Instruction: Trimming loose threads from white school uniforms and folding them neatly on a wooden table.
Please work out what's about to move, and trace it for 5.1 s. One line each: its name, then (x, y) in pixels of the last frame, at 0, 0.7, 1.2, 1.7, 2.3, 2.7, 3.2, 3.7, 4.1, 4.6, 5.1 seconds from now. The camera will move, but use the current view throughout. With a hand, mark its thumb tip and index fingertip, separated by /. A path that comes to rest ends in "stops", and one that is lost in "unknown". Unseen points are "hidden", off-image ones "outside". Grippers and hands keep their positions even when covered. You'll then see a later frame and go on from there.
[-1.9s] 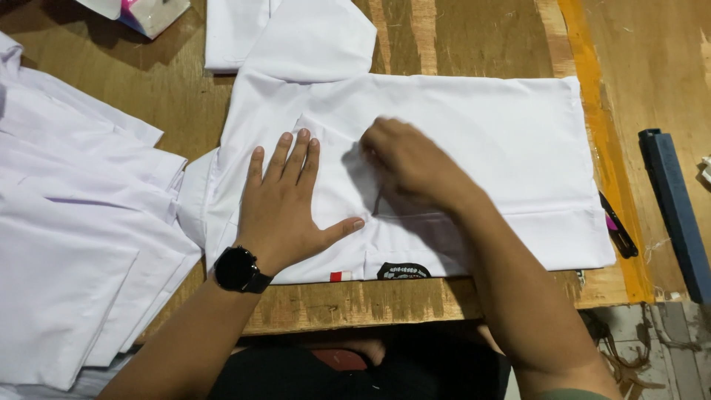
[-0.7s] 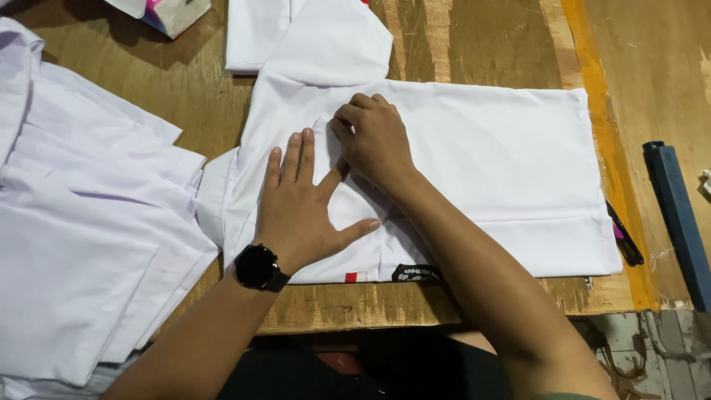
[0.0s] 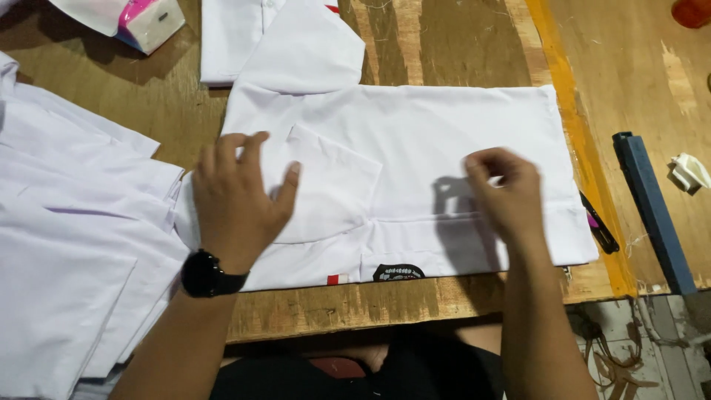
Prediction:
left hand: (299, 171)/(270, 142) (273, 184)/(254, 144) (258, 194)/(267, 191) (214, 210)/(239, 201) (309, 276)/(275, 195) (335, 329)/(293, 275) (305, 316)/(265, 272) (291, 307)/(265, 270) (288, 307)/(265, 270) (286, 308)/(265, 274) (288, 304)/(263, 285)
right hand: (469, 160)/(473, 159) (351, 211)/(378, 161) (358, 216)/(352, 190) (384, 230)/(357, 198) (324, 271)/(334, 210) (318, 259)/(315, 249) (327, 245)/(329, 248) (300, 274)/(293, 266) (293, 272)/(293, 266) (278, 290)/(267, 267) (266, 252)/(270, 241)

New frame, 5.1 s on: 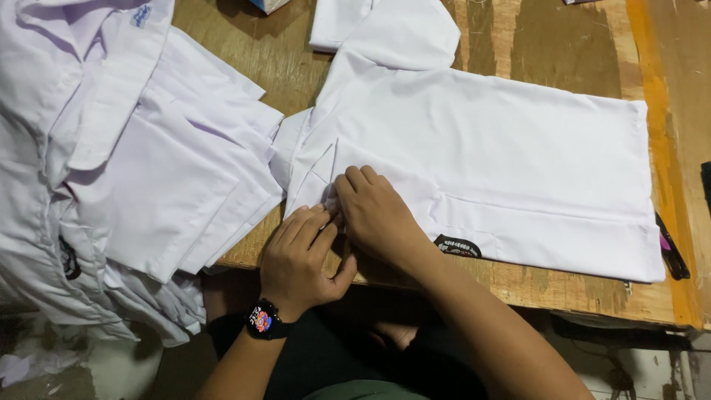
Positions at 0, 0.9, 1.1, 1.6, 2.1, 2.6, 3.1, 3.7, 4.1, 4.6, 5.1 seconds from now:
white school uniform shirt: (462, 163) (469, 163) (469, 164) (465, 164) (465, 164) (434, 163) (446, 159) (463, 170) (463, 170) (457, 170) (467, 164)
left hand: (355, 251)/(336, 229) (404, 220)/(391, 160) (410, 226)/(403, 165) (403, 230)/(398, 168) (450, 162)/(451, 126) (506, 122)/(482, 74) (505, 122)/(481, 75) (435, 107)/(441, 56) (384, 110)/(345, 69) (337, 86)/(329, 76) (342, 96)/(343, 89)
right hand: (341, 203)/(343, 196) (396, 233)/(415, 175) (494, 240)/(520, 190) (666, 257)/(670, 239) (636, 158)/(643, 137) (621, 97)/(622, 108) (571, 119)/(582, 97) (589, 106)/(632, 71) (550, 120)/(570, 95) (622, 125)/(642, 112) (636, 140)/(660, 110)

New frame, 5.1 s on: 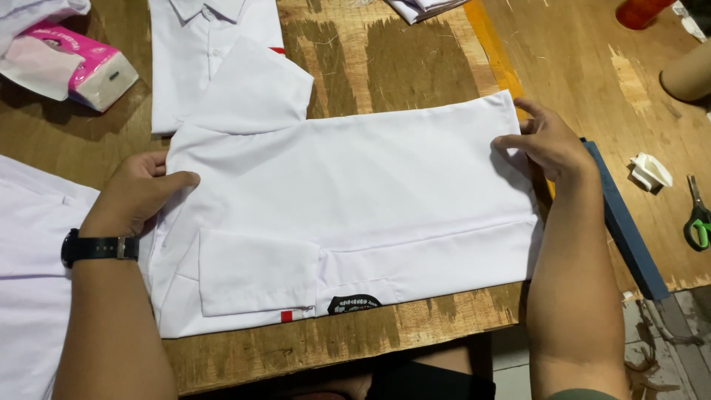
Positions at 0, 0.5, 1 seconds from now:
white school uniform shirt: (339, 213) (347, 222) (348, 236)
left hand: (195, 178)/(197, 168) (192, 193)/(198, 178) (204, 133)/(210, 146)
right hand: (497, 141)/(512, 105) (514, 153)/(512, 144) (538, 140)/(517, 130)

